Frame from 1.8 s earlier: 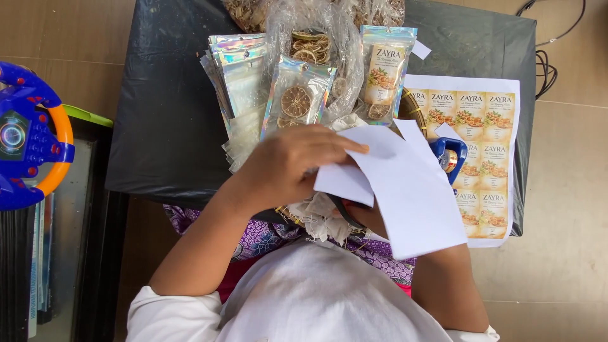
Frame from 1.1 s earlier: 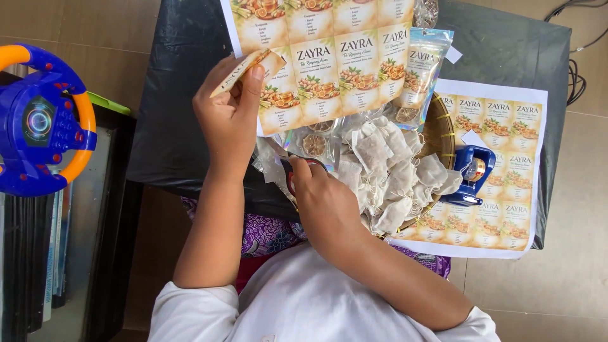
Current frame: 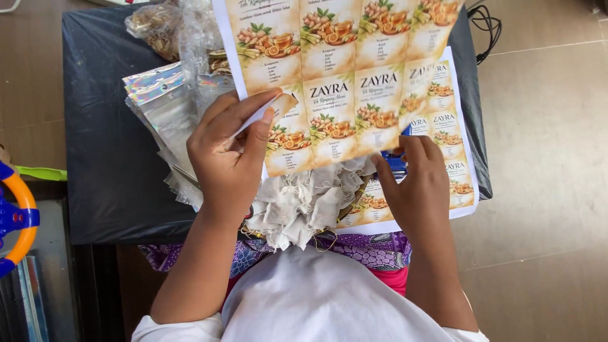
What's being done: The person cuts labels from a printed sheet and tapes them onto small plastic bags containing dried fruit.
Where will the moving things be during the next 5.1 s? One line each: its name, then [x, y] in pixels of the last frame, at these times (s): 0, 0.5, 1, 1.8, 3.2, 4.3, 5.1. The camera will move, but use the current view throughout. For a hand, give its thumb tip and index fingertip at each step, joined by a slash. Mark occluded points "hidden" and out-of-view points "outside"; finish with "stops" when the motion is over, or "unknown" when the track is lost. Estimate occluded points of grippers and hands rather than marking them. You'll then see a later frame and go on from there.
partly cut printed label sheet: [333, 71] [328, 79] [337, 93] [332, 116] [343, 120] [416, 141] [410, 123]
single cut ZAYRA label: [261, 111] [288, 100] [269, 94] [314, 115] [370, 154] [377, 128] [335, 182]
blue tape dispenser: [397, 157] [399, 152] [399, 162] [422, 134] [435, 152] [426, 143] [423, 122]
left hand: [264, 110]/[278, 97] [289, 95]/[298, 86] [286, 89]/[286, 80] [304, 125]/[317, 105] [341, 158]/[370, 130] [370, 133]/[383, 121] [350, 208]/[355, 200]
right hand: [377, 161]/[385, 154] [384, 154]/[415, 126] [384, 171]/[409, 113] [428, 160]/[441, 121] [455, 183]/[462, 127] [419, 166]/[444, 122] [387, 154]/[436, 111]

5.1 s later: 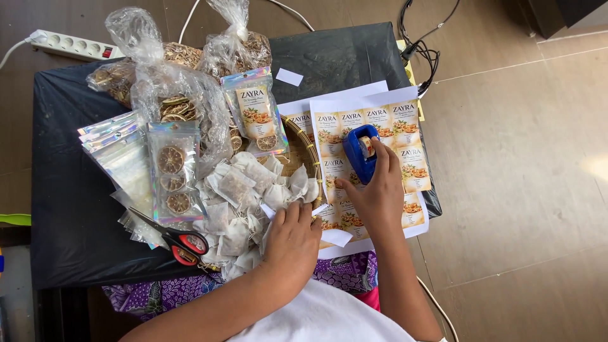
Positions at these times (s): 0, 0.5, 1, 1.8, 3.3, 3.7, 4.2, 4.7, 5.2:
single cut ZAYRA label: [293, 211] [306, 215] [289, 212] [257, 207] [289, 164] [291, 164] [290, 162] [290, 163] [280, 173]
blue tape dispenser: [362, 152] [353, 156] [334, 159] [287, 172] stops
clear pouch with three dried citrus slices: [174, 172] [174, 172] [174, 172] [174, 172] [216, 187] [222, 189] stops
left hand: [308, 236]/[314, 227] [308, 228]/[321, 216] [310, 258]/[319, 254] [257, 222]/[243, 231] [200, 216]/[178, 171] [202, 217]/[187, 177] [203, 217]/[190, 177] [201, 214]/[178, 174] [205, 214]/[180, 173]
right hand: [337, 182]/[374, 141] [324, 187]/[366, 143] [333, 188]/[352, 148] [264, 209]/[271, 194] [296, 174]/[302, 169] [296, 175]/[304, 169] [296, 172]/[304, 168] [296, 173]/[303, 168] [289, 178]/[293, 170]

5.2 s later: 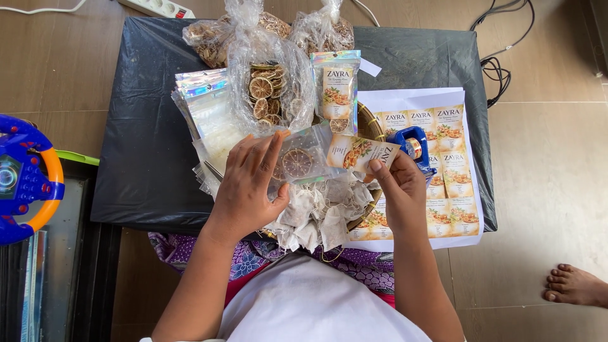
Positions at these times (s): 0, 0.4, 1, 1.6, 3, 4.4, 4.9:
single cut ZAYRA label: [362, 155] [352, 158] [362, 153] [356, 162] [344, 160] [333, 166] [332, 164]
clear pouch with three dried citrus slices: [302, 161] [309, 162] [315, 151] [305, 161] [310, 158] [322, 160] [325, 160]
left hand: [282, 181]/[286, 132] [286, 182]/[298, 134] [291, 172]/[240, 110] [270, 159]/[260, 124] [269, 153]/[260, 119] [284, 160]/[275, 126] [287, 160]/[279, 124]
right hand: [372, 161]/[374, 155] [369, 158]/[361, 159] [355, 161]/[363, 153] [355, 168]/[364, 159] [372, 159]/[369, 157] [357, 168]/[363, 161] [350, 174]/[364, 161]

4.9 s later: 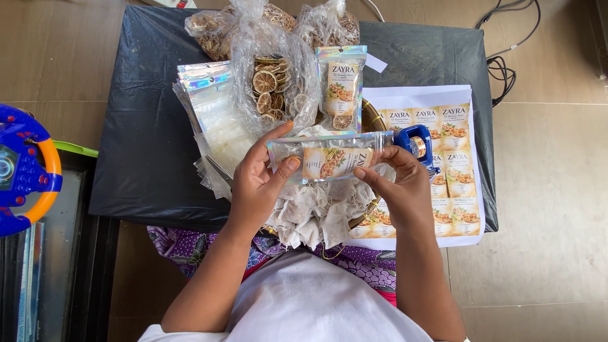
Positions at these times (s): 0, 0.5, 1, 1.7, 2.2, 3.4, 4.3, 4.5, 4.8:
single cut ZAYRA label: [337, 162] [342, 164] [344, 167] [339, 167] [345, 170] [336, 167] [327, 199] [327, 200] [324, 203]
clear pouch with three dried citrus slices: [330, 158] [337, 159] [337, 162] [337, 161] [338, 163] [338, 162] [331, 188] stops
left hand: [292, 157]/[284, 121] [303, 183]/[280, 109] [294, 164]/[291, 115] [311, 175]/[296, 116] [311, 178]/[297, 116] [310, 174]/[299, 120] [330, 207]/[334, 181] [332, 199]/[336, 178] [331, 204]/[339, 176]
right hand: [354, 172]/[369, 159] [366, 168]/[378, 160] [365, 171]/[371, 166] [365, 175]/[372, 165] [365, 173]/[374, 170] [361, 178]/[374, 159] [353, 176]/[361, 152] [358, 173]/[355, 159] [342, 183]/[339, 164]

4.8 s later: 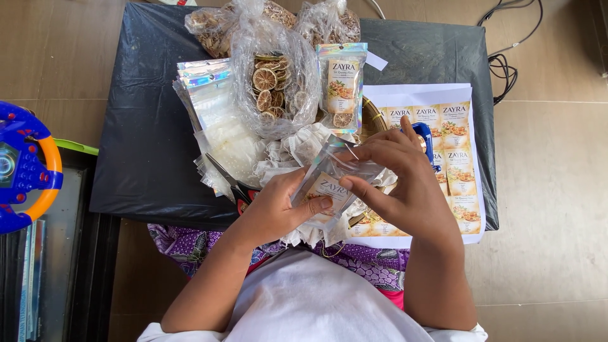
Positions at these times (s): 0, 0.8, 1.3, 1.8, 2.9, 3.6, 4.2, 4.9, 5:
single cut ZAYRA label: [324, 199] [320, 193] [321, 198] [314, 182] [301, 179] [308, 186] [320, 198] [318, 192] [317, 191]
clear pouch with three dried citrus slices: [328, 185] [323, 177] [323, 180] [317, 169] [306, 162] [311, 167] [321, 183] stops
left hand: [330, 200]/[338, 172] [325, 180]/[331, 168] [324, 180]/[330, 166] [306, 158]/[316, 150] [298, 149]/[306, 145] [297, 156]/[308, 150] [321, 169]/[321, 163] [321, 152]/[320, 152] [318, 150]/[316, 149]
right hand: [342, 178]/[339, 160] [318, 164]/[341, 151] [321, 172]/[331, 160] [333, 152]/[341, 117] [339, 189]/[336, 182] [332, 161]/[334, 146] [335, 167]/[339, 165] [334, 150]/[337, 156] [334, 149]/[338, 156]

